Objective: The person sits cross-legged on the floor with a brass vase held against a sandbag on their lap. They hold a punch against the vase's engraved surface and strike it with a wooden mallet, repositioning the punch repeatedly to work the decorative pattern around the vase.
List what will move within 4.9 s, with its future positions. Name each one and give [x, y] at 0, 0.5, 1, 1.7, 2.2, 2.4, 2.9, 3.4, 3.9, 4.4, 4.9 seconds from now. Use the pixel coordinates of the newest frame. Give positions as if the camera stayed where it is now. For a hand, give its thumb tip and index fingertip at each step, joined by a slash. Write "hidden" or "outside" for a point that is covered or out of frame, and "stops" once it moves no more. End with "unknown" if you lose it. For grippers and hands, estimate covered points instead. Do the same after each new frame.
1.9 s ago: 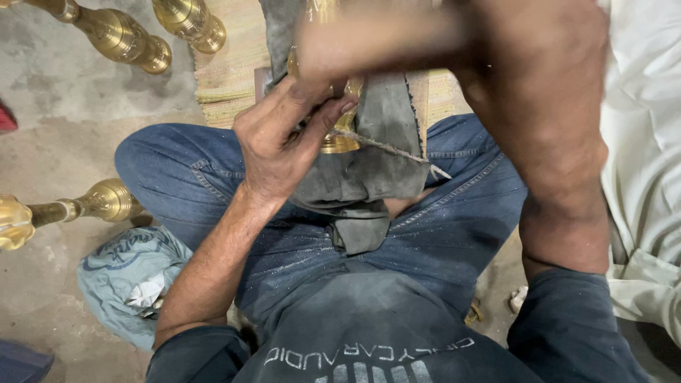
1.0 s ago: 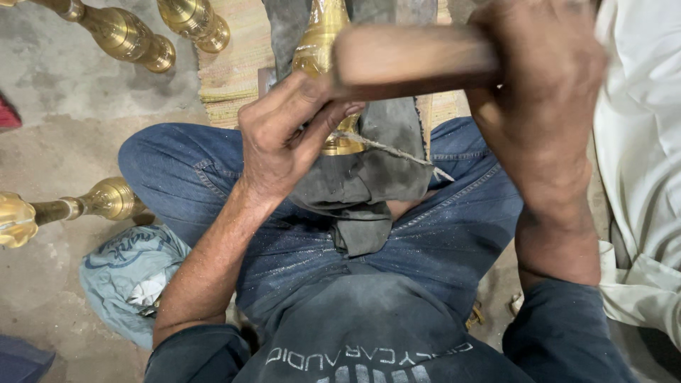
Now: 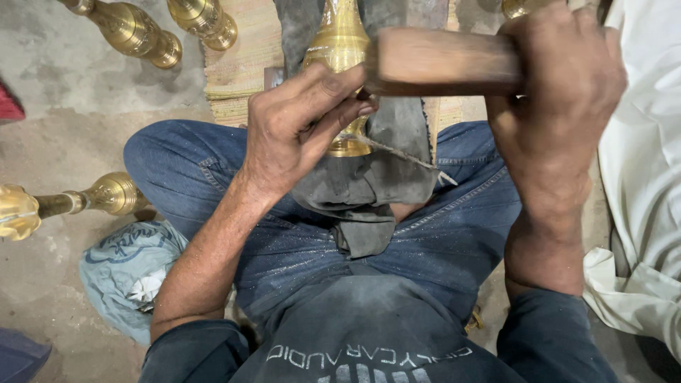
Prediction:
wooden mallet: [484, 64] [520, 46] [480, 58] [361, 25] [435, 21] [455, 30] [476, 43] [483, 31] [479, 27] [463, 53] [478, 53]
metal punch: [362, 94] [368, 90] [369, 91] [295, 84] [352, 81] [354, 88] [354, 85] [354, 86] [357, 86] [357, 90] [356, 95]
left hand: [370, 112]/[368, 69] [370, 111]/[371, 68] [370, 113]/[375, 67] [315, 94]/[298, 64] [362, 108]/[351, 74] [361, 103]/[354, 83] [361, 102]/[352, 74] [360, 108]/[354, 66] [362, 108]/[351, 72] [362, 108]/[351, 89] [361, 110]/[355, 83]
right hand: [500, 66]/[511, 42] [493, 66]/[505, 45] [495, 89]/[514, 66] [344, 99]/outside [417, 50]/outside [481, 53]/[476, 6] [484, 48]/[495, 18] [482, 56]/[501, 12] [492, 60]/[499, 18] [490, 70]/[498, 45] [495, 63]/[495, 36]

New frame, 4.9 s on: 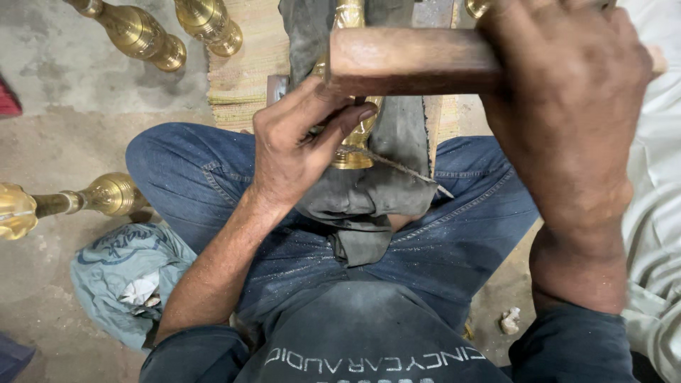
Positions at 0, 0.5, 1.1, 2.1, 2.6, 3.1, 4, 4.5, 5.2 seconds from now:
wooden mallet: [484, 62] [480, 49] [479, 42] [473, 69] [470, 70] [477, 65] [374, 42] [448, 55] [515, 66]
metal punch: [360, 101] [360, 96] [360, 99] [357, 108] [356, 113] [357, 111] [262, 110] [364, 108] [365, 109]
left hand: [365, 116]/[359, 88] [365, 120]/[360, 79] [364, 119]/[354, 84] [367, 123]/[360, 96] [364, 126]/[362, 97] [356, 130]/[354, 94] [271, 112]/[257, 84] [367, 131]/[369, 92] [369, 131]/[373, 90]
right hand: [501, 73]/[503, 45] [500, 71]/[496, 43] [506, 67]/[499, 47] [489, 78]/[495, 50] [490, 70]/[494, 45] [491, 70]/[493, 57] [348, 107]/outside [428, 83]/[458, 41] [496, 98]/[508, 76]

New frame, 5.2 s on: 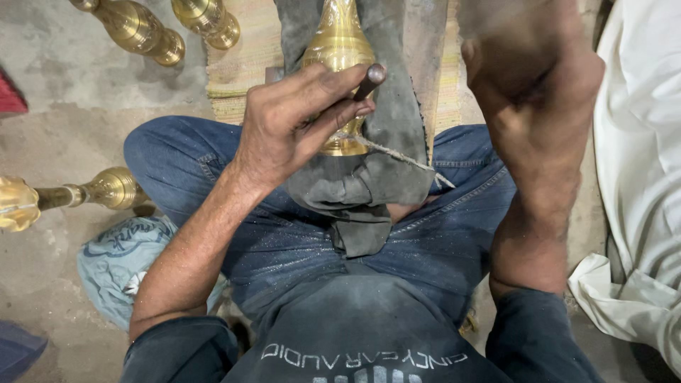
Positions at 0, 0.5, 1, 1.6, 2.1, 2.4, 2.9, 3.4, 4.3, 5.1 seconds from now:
wooden mallet: [516, 43] [526, 48] [478, 66] [528, 45] [544, 45] [482, 71] [537, 66] [526, 65] [522, 77] [368, 31]
metal punch: [361, 93] [364, 91] [366, 93] [370, 91] [371, 93] [370, 95] [376, 95] [378, 94] [377, 99] [276, 72]
left hand: [365, 116]/[368, 72] [363, 115]/[367, 71] [370, 116]/[370, 76] [372, 114]/[375, 70] [371, 117]/[376, 74] [374, 115]/[375, 80] [372, 114]/[385, 71] [376, 116]/[388, 71] [367, 119]/[386, 78] [289, 78]/[269, 42]
right hand: [497, 78]/[508, 52] [477, 66]/[495, 39] [508, 71]/[517, 49] [499, 68]/[519, 52] [492, 66]/[519, 41] [500, 89]/[514, 67] [491, 79]/[519, 69] [484, 73]/[506, 62] [497, 100]/[520, 75] [348, 87]/outside

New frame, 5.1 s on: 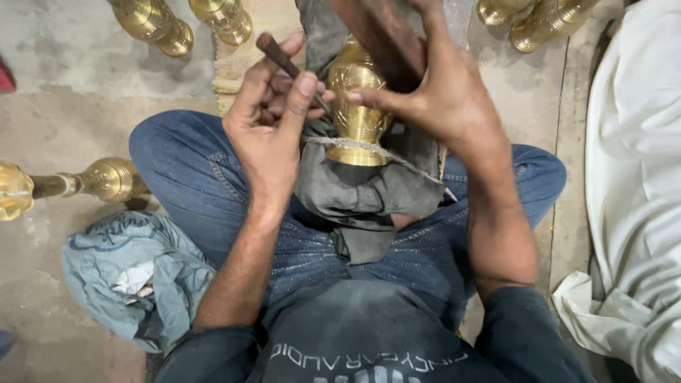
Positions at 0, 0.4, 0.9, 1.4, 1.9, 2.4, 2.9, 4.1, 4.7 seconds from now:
wooden mallet: [388, 43] [405, 37] [395, 30] [465, 23] [488, 34] [486, 56] [476, 54] [485, 49] [489, 49]
metal punch: [296, 74] [347, 88] [333, 72] [366, 82] [359, 89] [361, 96] [360, 89] stops
engraved brass vase: [359, 83] [367, 82] [366, 78] [374, 78] stops
left hand: [309, 82]/[291, 44] [359, 105]/[344, 68] [351, 97]/[335, 55] [372, 97]/[359, 61] [369, 104]/[358, 69] [369, 104]/[359, 82] [370, 100]/[361, 83] stops
right hand: [363, 95]/outside [371, 99]/outside [369, 84]/outside [474, 55]/[492, 10] [515, 68]/[521, 44] [522, 58]/[518, 43] [517, 60]/[512, 40] [519, 67]/[517, 31] [520, 63]/[512, 35]

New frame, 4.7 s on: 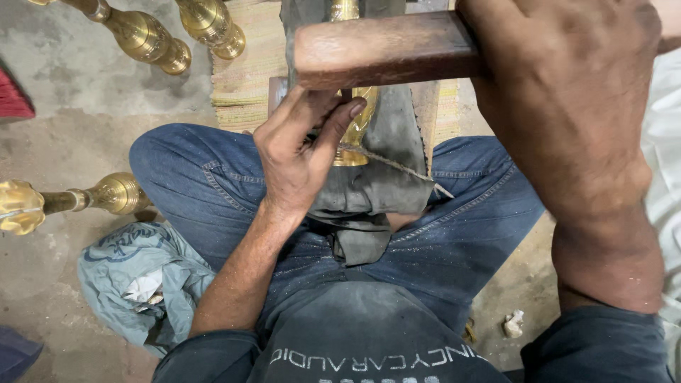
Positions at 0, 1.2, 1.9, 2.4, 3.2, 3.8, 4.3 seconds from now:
wooden mallet: [463, 45] [455, 53] [449, 40] [453, 58] [452, 65] [451, 67] [446, 60]
metal punch: [346, 96] [345, 101] [347, 96] [347, 104] [345, 113] stops
left hand: [354, 108]/[343, 84] [358, 113]/[349, 87] [355, 115]/[342, 83] [357, 119]/[349, 94] [356, 121]/[350, 94] [358, 126]/[350, 101] [352, 124]/[347, 105]
right hand: [497, 56]/[482, 28] [484, 49]/[469, 22] [488, 51]/[472, 25] [479, 51]/[470, 27] [478, 47]/[469, 24] [484, 59]/[473, 37] [489, 65]/[481, 44]

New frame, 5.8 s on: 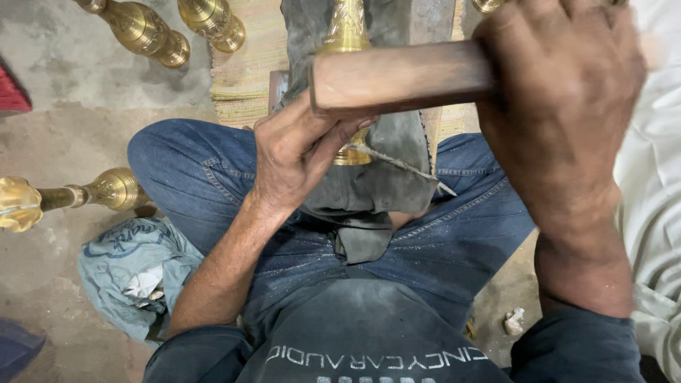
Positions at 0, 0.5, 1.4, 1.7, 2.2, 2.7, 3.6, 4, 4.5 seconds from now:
wooden mallet: [473, 71] [486, 54] [464, 79] [456, 70] [378, 20] [323, 45] [377, 58] [387, 78] [443, 64]
metal punch: hidden [363, 107] [362, 109] [362, 110] [296, 72] [283, 74] [308, 94] [339, 56] [372, 73]
engraved brass vase: [347, 74] [347, 74] [347, 74] [347, 74] [343, 70] [339, 72] [346, 71] [346, 82] [347, 92]
left hand: [367, 122]/[366, 96] [366, 129]/[366, 86] [363, 127]/[371, 106] [349, 130]/[354, 95] [312, 84]/[306, 58] [292, 84]/[289, 64] [305, 105]/[303, 86] [345, 85]/[337, 54] [364, 97]/[372, 63]
right hand: [504, 87]/[502, 73] [491, 89]/[495, 60] [474, 81]/[483, 59] [464, 88]/[475, 53] [364, 94]/[391, 6] [307, 96]/[366, 10] [352, 116]/[386, 49] [362, 129]/[387, 79] [441, 108]/[460, 56]

